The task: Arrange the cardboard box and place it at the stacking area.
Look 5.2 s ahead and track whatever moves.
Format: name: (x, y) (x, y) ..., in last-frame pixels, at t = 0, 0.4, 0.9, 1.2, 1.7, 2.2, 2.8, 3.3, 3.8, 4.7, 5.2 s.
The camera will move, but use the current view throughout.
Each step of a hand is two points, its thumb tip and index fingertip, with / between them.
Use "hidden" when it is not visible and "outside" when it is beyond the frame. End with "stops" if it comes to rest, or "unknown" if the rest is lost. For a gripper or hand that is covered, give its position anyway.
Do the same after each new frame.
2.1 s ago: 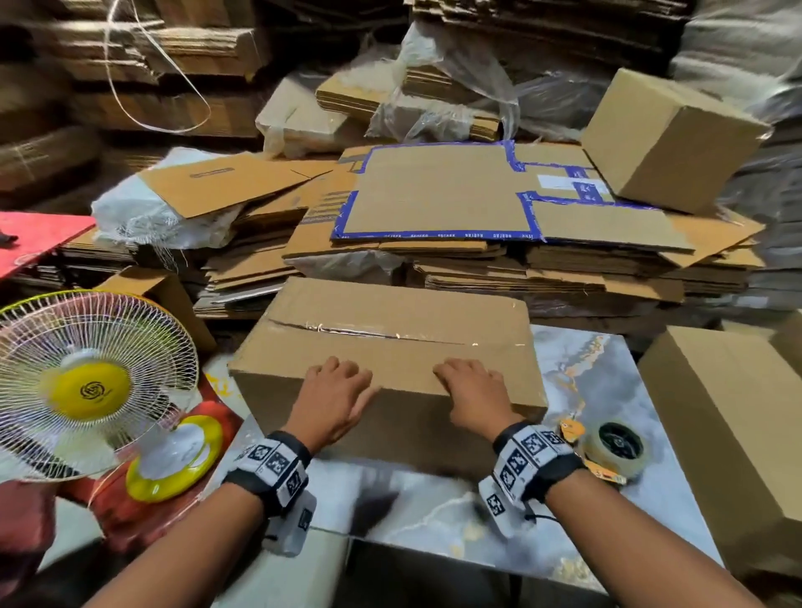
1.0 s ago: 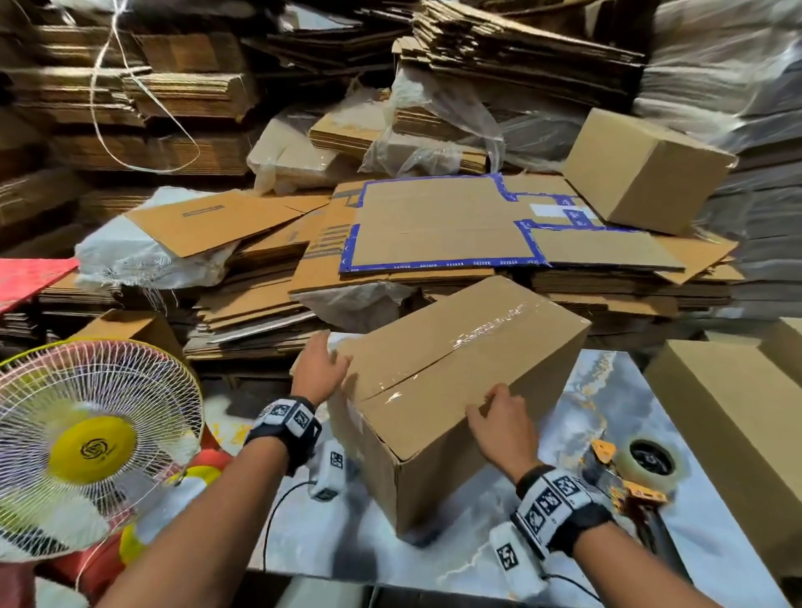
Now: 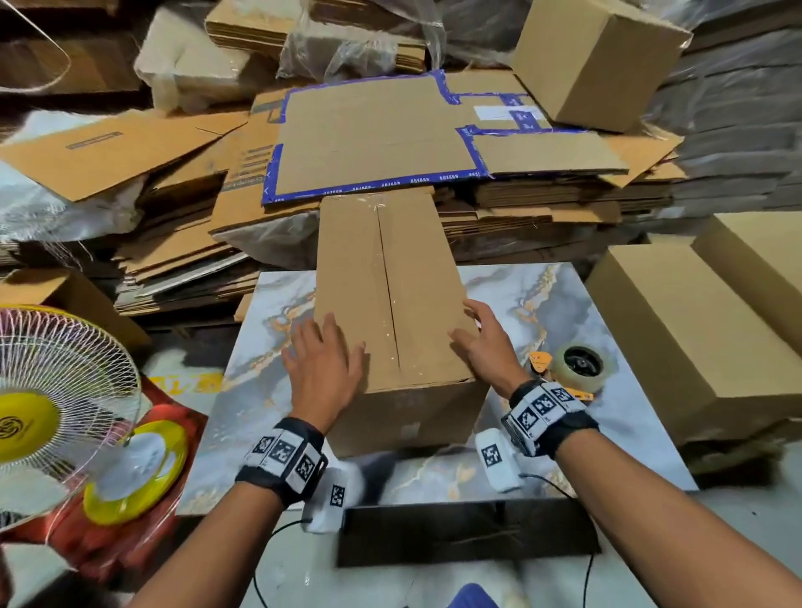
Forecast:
taped brown cardboard box: (391, 316) (388, 312) (368, 323) stops
orange and black tape dispenser: (570, 380) (570, 380) (566, 391) (552, 386) (506, 294) (394, 295) (350, 306) (352, 330) (343, 328) (306, 352) (311, 350)
left hand: (358, 344)/(330, 320) (507, 350)/(484, 324) (477, 367)/(468, 347) (451, 371)/(440, 353) (410, 298)/(429, 298) (321, 310)/(352, 313) (293, 345)/(299, 348) (315, 387)/(326, 379) (269, 359)/(266, 379) (257, 380)/(254, 399) (240, 378)/(247, 384)
right hand: (448, 330)/(460, 304) (541, 377)/(543, 370) (552, 415)/(558, 431) (532, 415)/(531, 418) (504, 340)/(516, 348) (415, 351)/(433, 370) (375, 365)/(389, 372) (378, 379)/(411, 392) (370, 372)/(399, 385) (327, 381)/(361, 376) (339, 377)/(360, 375)

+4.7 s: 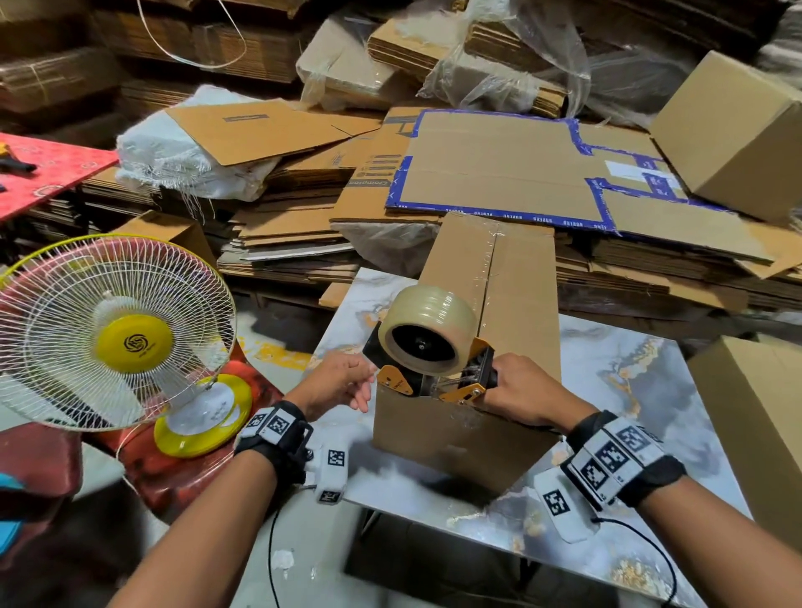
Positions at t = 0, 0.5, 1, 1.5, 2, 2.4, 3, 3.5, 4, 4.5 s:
orange and black tape dispenser: (432, 357) (433, 356) (434, 356) (503, 373) (511, 374) (588, 393) (583, 398) (599, 416) (622, 448) (630, 437)
left hand: (372, 370)/(368, 387) (357, 363)/(364, 370) (387, 388)/(404, 396) (395, 362)/(405, 386) (441, 434)/(438, 422) (442, 411)/(446, 398) (513, 447)/(504, 436) (537, 462)/(540, 416) (536, 452)/(532, 397) (535, 450)/(527, 397)
right hand: (463, 392)/(485, 397) (461, 391)/(489, 396) (468, 395)/(492, 399) (533, 418)/(567, 422) (548, 418)/(579, 427) (623, 438)/(658, 446) (632, 442)/(669, 449) (647, 464)/(670, 464) (679, 494)/(683, 490) (634, 489)/(650, 491)

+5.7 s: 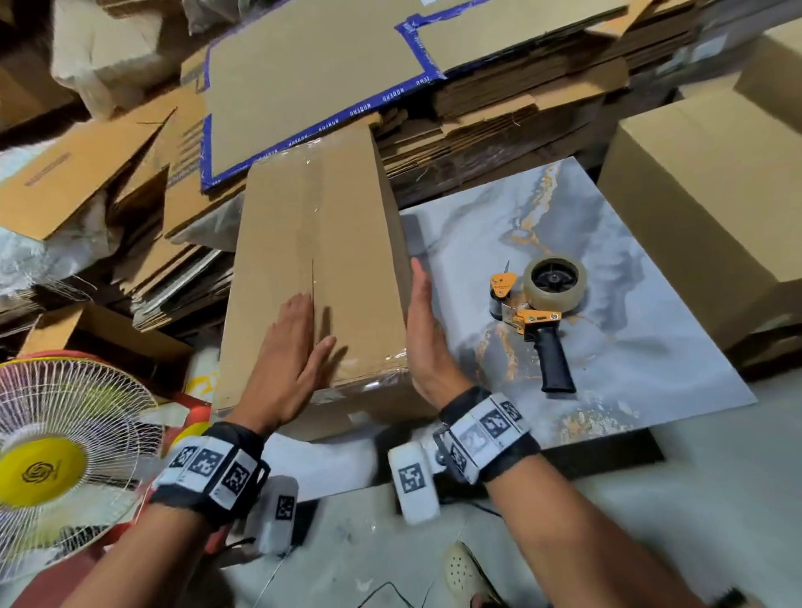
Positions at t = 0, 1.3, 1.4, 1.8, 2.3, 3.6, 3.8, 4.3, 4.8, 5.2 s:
left hand: (333, 337)/(310, 293) (341, 341)/(316, 295) (341, 341)/(316, 296) (343, 340)/(318, 297) (310, 326)/(294, 290) (277, 322)/(241, 281) (276, 344)/(270, 295) (307, 391)/(304, 333) (249, 364)/(230, 326) (217, 387)/(190, 399)
right hand: (423, 270)/(416, 258) (427, 288)/(430, 278) (423, 276)/(419, 266) (422, 291)/(436, 285) (366, 356)/(411, 317) (330, 359)/(336, 302) (354, 347)/(348, 309) (334, 391)/(342, 320) (326, 388)/(337, 328) (317, 375)/(327, 327)

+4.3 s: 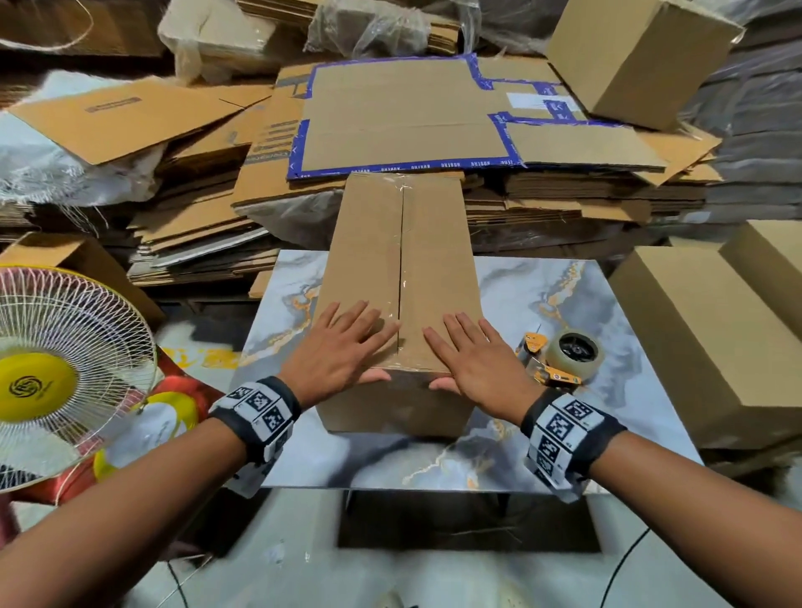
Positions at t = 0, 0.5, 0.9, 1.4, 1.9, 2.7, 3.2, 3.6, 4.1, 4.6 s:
left hand: (389, 374)/(392, 325) (351, 335)/(335, 299) (314, 347)/(272, 352) (365, 376)/(303, 374) (317, 344)/(270, 348) (357, 354)/(308, 357) (299, 326)/(249, 320) (385, 350)/(353, 307) (403, 366)/(364, 312) (443, 367)/(426, 316)
right hand: (428, 378)/(427, 325) (410, 377)/(421, 330) (413, 361)/(415, 326) (412, 368)/(409, 327) (412, 370)/(404, 315) (416, 358)/(411, 319) (408, 375)/(397, 332) (409, 377)/(411, 343) (439, 380)/(438, 353) (496, 394)/(465, 344)

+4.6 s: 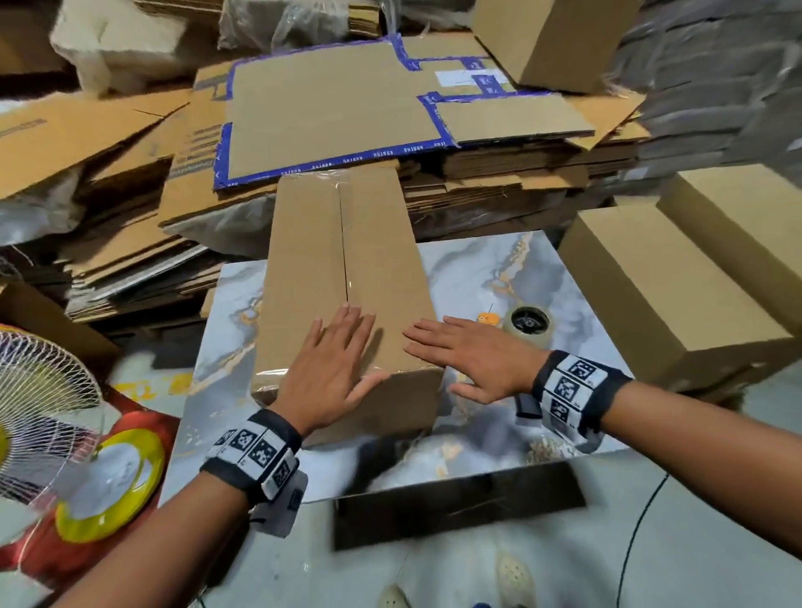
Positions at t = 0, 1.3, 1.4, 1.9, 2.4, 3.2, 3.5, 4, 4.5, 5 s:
taped brown cardboard box: (347, 298) (347, 298) (347, 298) (347, 298) (347, 298) (347, 298) (352, 301) (358, 303) (544, 167) outside
left hand: (385, 368)/(365, 317) (387, 366)/(363, 324) (387, 367)/(363, 323) (390, 375)/(365, 320) (395, 386)/(355, 325) (393, 387)/(351, 325) (363, 347)/(332, 295) (312, 319)/(307, 318) (576, 164)/(555, 137) outside
right hand: (446, 385)/(408, 340) (427, 377)/(406, 340) (426, 381)/(406, 340) (417, 373)/(404, 339) (441, 319)/(449, 298) (410, 333)/(440, 321) (453, 326)/(440, 331) (424, 304)/(430, 311) (707, 155)/(697, 156) (707, 33)/outside

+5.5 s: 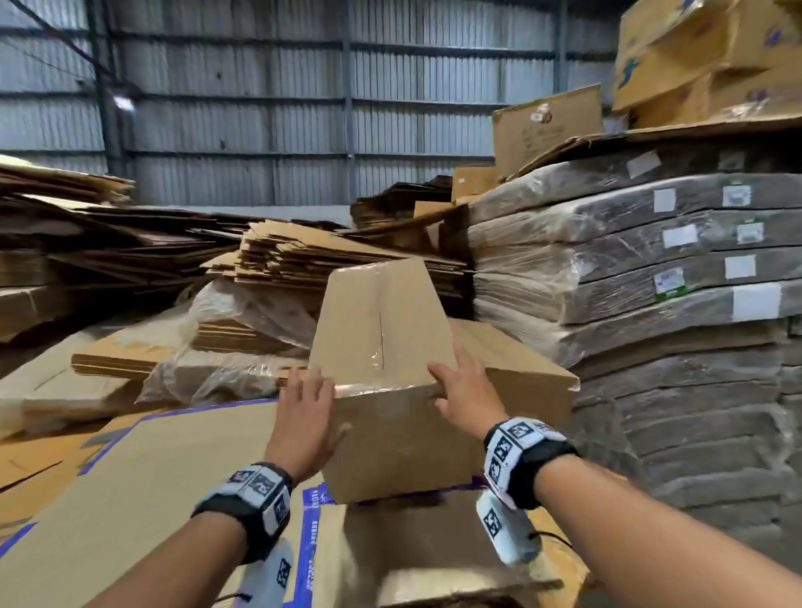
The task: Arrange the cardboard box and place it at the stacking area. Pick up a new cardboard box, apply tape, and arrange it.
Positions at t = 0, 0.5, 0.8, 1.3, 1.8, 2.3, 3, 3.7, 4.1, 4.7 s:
taped brown cardboard box: (388, 382) (404, 406) (400, 406) stops
left hand: (351, 419)/(331, 378) (389, 414)/(374, 381) (387, 418)/(369, 357) (524, 451)/(472, 369) unknown
right hand: (429, 401)/(429, 365) (428, 424)/(442, 377) (419, 408)/(437, 363) (611, 492)/(633, 405) unknown

